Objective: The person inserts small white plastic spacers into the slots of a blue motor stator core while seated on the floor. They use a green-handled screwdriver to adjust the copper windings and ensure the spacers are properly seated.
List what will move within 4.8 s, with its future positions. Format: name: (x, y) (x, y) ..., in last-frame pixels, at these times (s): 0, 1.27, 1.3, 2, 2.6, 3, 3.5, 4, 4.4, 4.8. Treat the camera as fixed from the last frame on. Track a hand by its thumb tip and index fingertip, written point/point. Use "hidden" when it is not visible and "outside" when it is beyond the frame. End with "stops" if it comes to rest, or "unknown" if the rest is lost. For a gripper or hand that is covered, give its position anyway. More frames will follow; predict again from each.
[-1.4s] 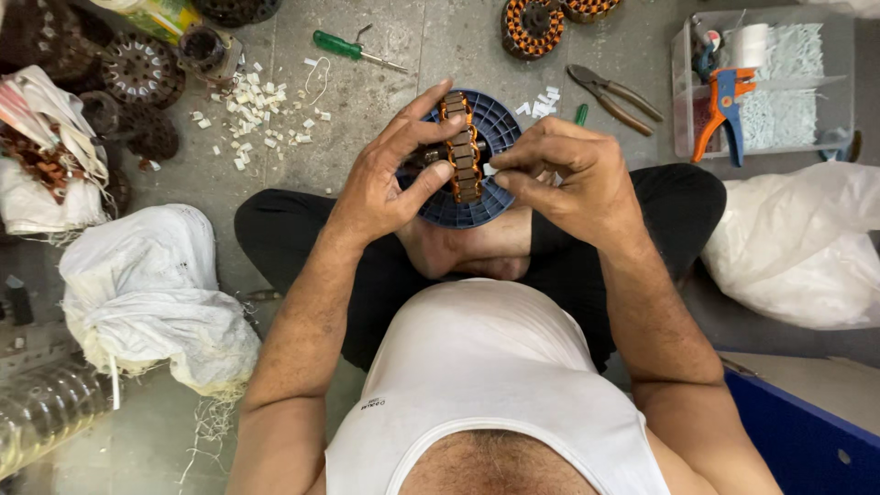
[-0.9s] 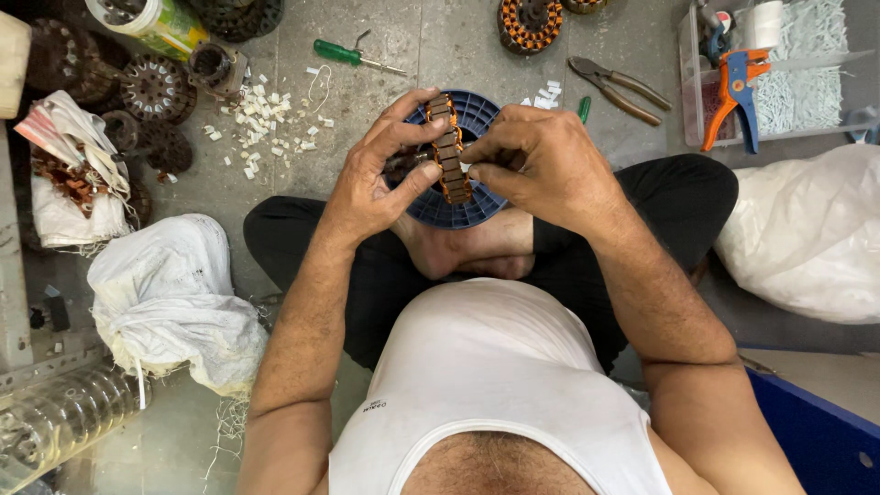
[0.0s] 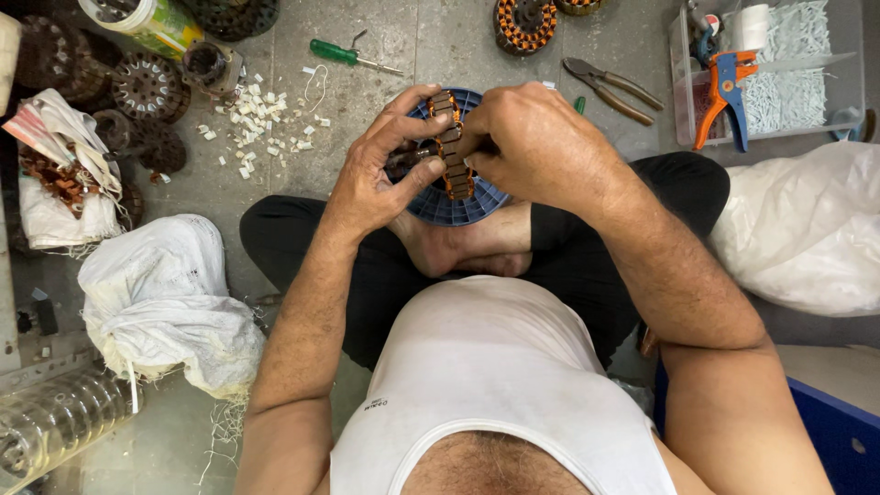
left hand: (446, 169)/(443, 130) (444, 169)/(443, 127) (444, 168)/(443, 127) (439, 182)/(443, 130) (442, 186)/(437, 131) (440, 190)/(437, 132) (433, 189)/(434, 134) (434, 187)/(437, 132) stops
right hand: (477, 157)/(467, 149) (477, 155)/(465, 141) (478, 155)/(465, 142) (481, 159)/(469, 143) (470, 168)/(464, 146) (473, 173)/(467, 156) (463, 176)/(462, 164) (472, 174)/(466, 157) stops

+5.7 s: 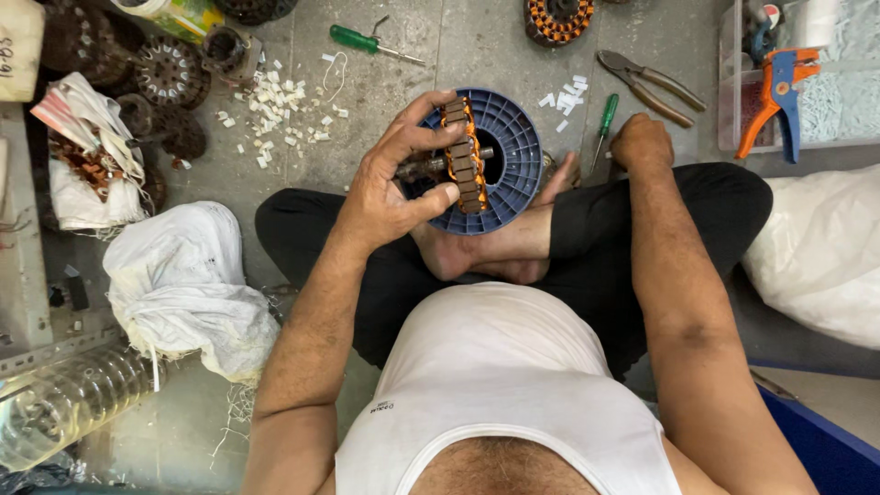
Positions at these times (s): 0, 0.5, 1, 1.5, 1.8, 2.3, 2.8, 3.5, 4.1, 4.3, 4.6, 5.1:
copper-wound motor stator: (463, 154) (474, 150) (482, 141) (467, 140) (460, 143) (458, 140) (456, 142) (454, 144) (456, 146) stops
green-handled screwdriver: (604, 129) (604, 129) (604, 129) (604, 129) (601, 105) (614, 176) (540, 231) (494, 259) (542, 203) (552, 181) (564, 201) (572, 198)
small white plastic spacer: (573, 157) (604, 152) stops
left hand: (451, 193)/(455, 140) (454, 188)/(451, 140) (462, 179)/(448, 129) (452, 174)/(449, 119) (450, 177)/(445, 119) (446, 174)/(443, 115) (447, 177)/(443, 117) (450, 178)/(445, 120) (448, 178)/(446, 122) (447, 175)/(445, 123) (448, 177)/(446, 130) (443, 183)/(444, 126)
right hand: (613, 150)/(625, 136) (692, 134)/(701, 129) (702, 271)/(714, 258) (594, 144)/(605, 132) (585, 136)/(603, 116) (551, 171)/(581, 158) (487, 201)/(515, 197) (468, 224)/(474, 229) (492, 180)/(515, 178) (498, 176)/(524, 168) (500, 184)/(526, 202) (499, 190)/(520, 187)

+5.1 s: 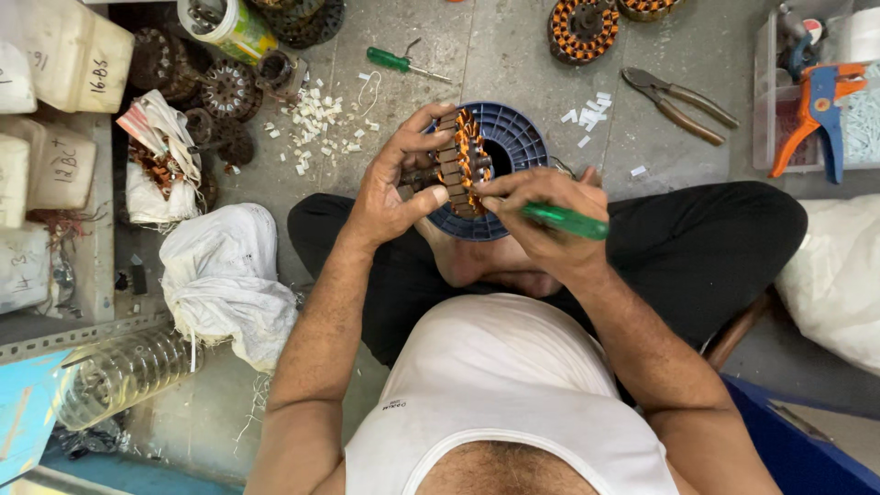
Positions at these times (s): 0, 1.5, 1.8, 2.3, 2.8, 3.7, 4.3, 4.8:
copper-wound motor stator: (461, 162) (448, 166) (447, 166) (445, 166) (442, 168) (452, 168) stops
green-handled screwdriver: (547, 213) (516, 192) (510, 191) (502, 182) (501, 172) (495, 203) (497, 162) (490, 174)
left hand: (443, 195)/(444, 141) (440, 220)/(423, 147) (439, 219)/(422, 147) (439, 217)/(421, 146) (447, 217)/(431, 145) (441, 190)/(445, 144) stops
right hand: (493, 203)/(513, 201) (469, 200)/(490, 186) (467, 196)/(489, 185) (465, 189)/(490, 174) (479, 178)/(500, 156) (478, 187)/(494, 188) (485, 170)/(512, 139) (481, 175)/(504, 154)

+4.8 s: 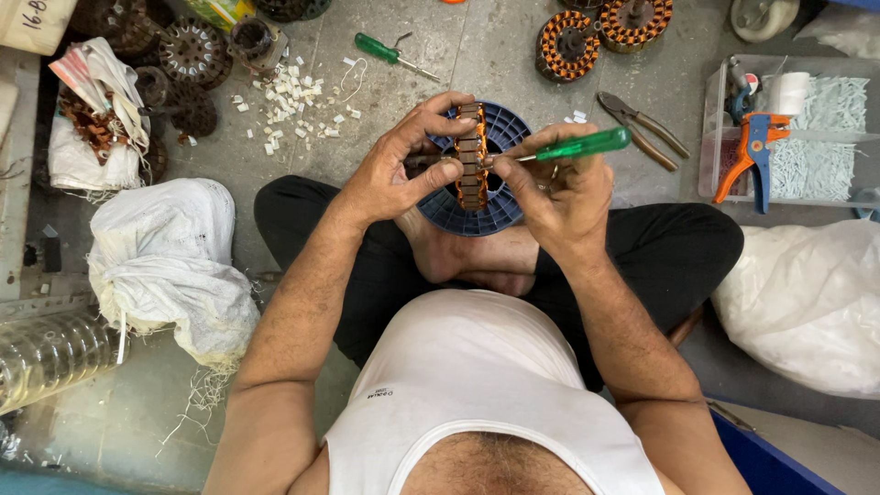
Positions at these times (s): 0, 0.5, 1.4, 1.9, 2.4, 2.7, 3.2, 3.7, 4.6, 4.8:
copper-wound motor stator: (472, 155) (471, 149) (488, 149) (487, 154) (484, 158) stops
green-handled screwdriver: (560, 150) (613, 143) (622, 143) (606, 150) stops
small white plastic spacer: hidden hidden hidden hidden (503, 183) (501, 179) (496, 179) (486, 180) stops
left hand: (458, 173)/(466, 131) (459, 165)/(466, 124) (474, 173)/(478, 124) (475, 186)/(481, 130) (478, 188)/(480, 131) (485, 193)/(485, 135) (489, 193)/(489, 136) stops
right hand: (503, 163)/(532, 144) (547, 159)/(582, 136) (604, 190)/(623, 171) (600, 172)/(608, 156) (519, 195)/(523, 173) (518, 195)/(525, 175) (517, 189)/(525, 179) (516, 190)/(518, 175) stops

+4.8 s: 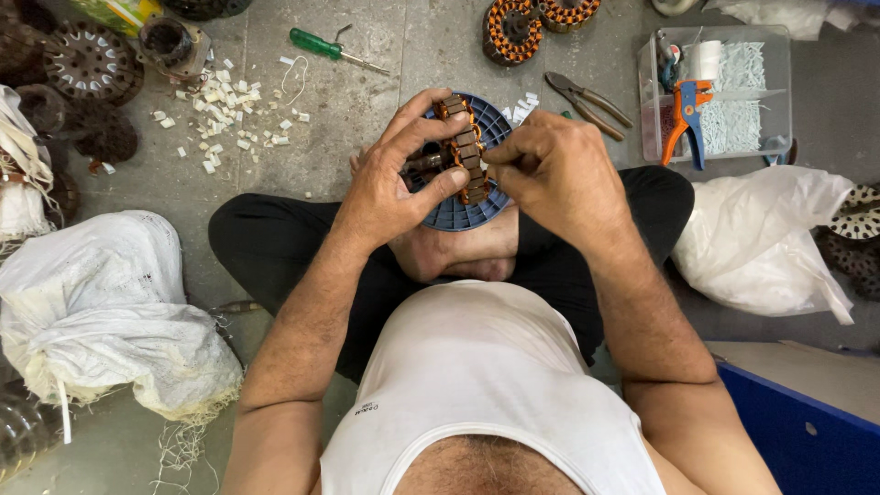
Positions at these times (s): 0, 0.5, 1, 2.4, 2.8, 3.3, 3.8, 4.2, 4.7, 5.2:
copper-wound motor stator: (463, 148) (462, 147) (461, 151) (457, 147) (459, 147) (455, 148) (453, 146) (452, 144) stops
small white plastic spacer: (484, 165) hidden hidden hidden (477, 163) (470, 165) (465, 168) (461, 163) (463, 160) hidden
left hand: (465, 183)/(463, 130) (464, 181)/(462, 128) (461, 183)/(459, 129) (450, 177)/(455, 122) (448, 183)/(453, 121) (451, 181)/(453, 120) (448, 181)/(453, 119) (442, 174)/(451, 115) (441, 164)/(449, 116) (439, 159)/(447, 110)
right hand: (499, 171)/(493, 153) (489, 167)/(484, 152) (483, 174)/(483, 161) (480, 172)/(480, 155) (489, 169)/(489, 154) (480, 168)/(480, 154) (475, 162)/(494, 148) (472, 156)/(496, 134) (471, 153)/(475, 135) (467, 149)/(479, 138)

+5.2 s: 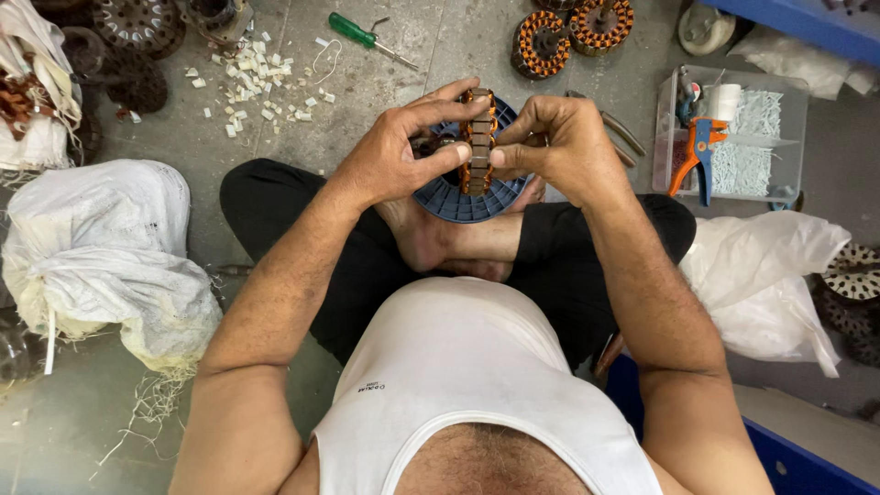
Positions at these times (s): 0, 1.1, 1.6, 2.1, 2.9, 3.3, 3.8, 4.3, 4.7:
green-handled screwdriver: hidden (573, 157) (615, 162) (622, 182) (558, 221) (568, 189) (576, 199) (565, 212) (560, 201)
left hand: (466, 157)/(482, 113) (478, 198)/(475, 89) (490, 214)/(488, 104) (478, 182)/(488, 111) (471, 182)/(495, 124) (470, 180)/(494, 127) (469, 179)/(492, 126) (469, 179)/(490, 125) (487, 208)/(492, 124)
right hand: (494, 152)/(507, 144) (574, 168)/(596, 144) (601, 159)/(616, 150) (595, 179)/(625, 167) (513, 196)/(550, 195) (515, 181)/(559, 173) (526, 187)/(570, 186) (512, 186)/(541, 196) (509, 185)/(550, 181)

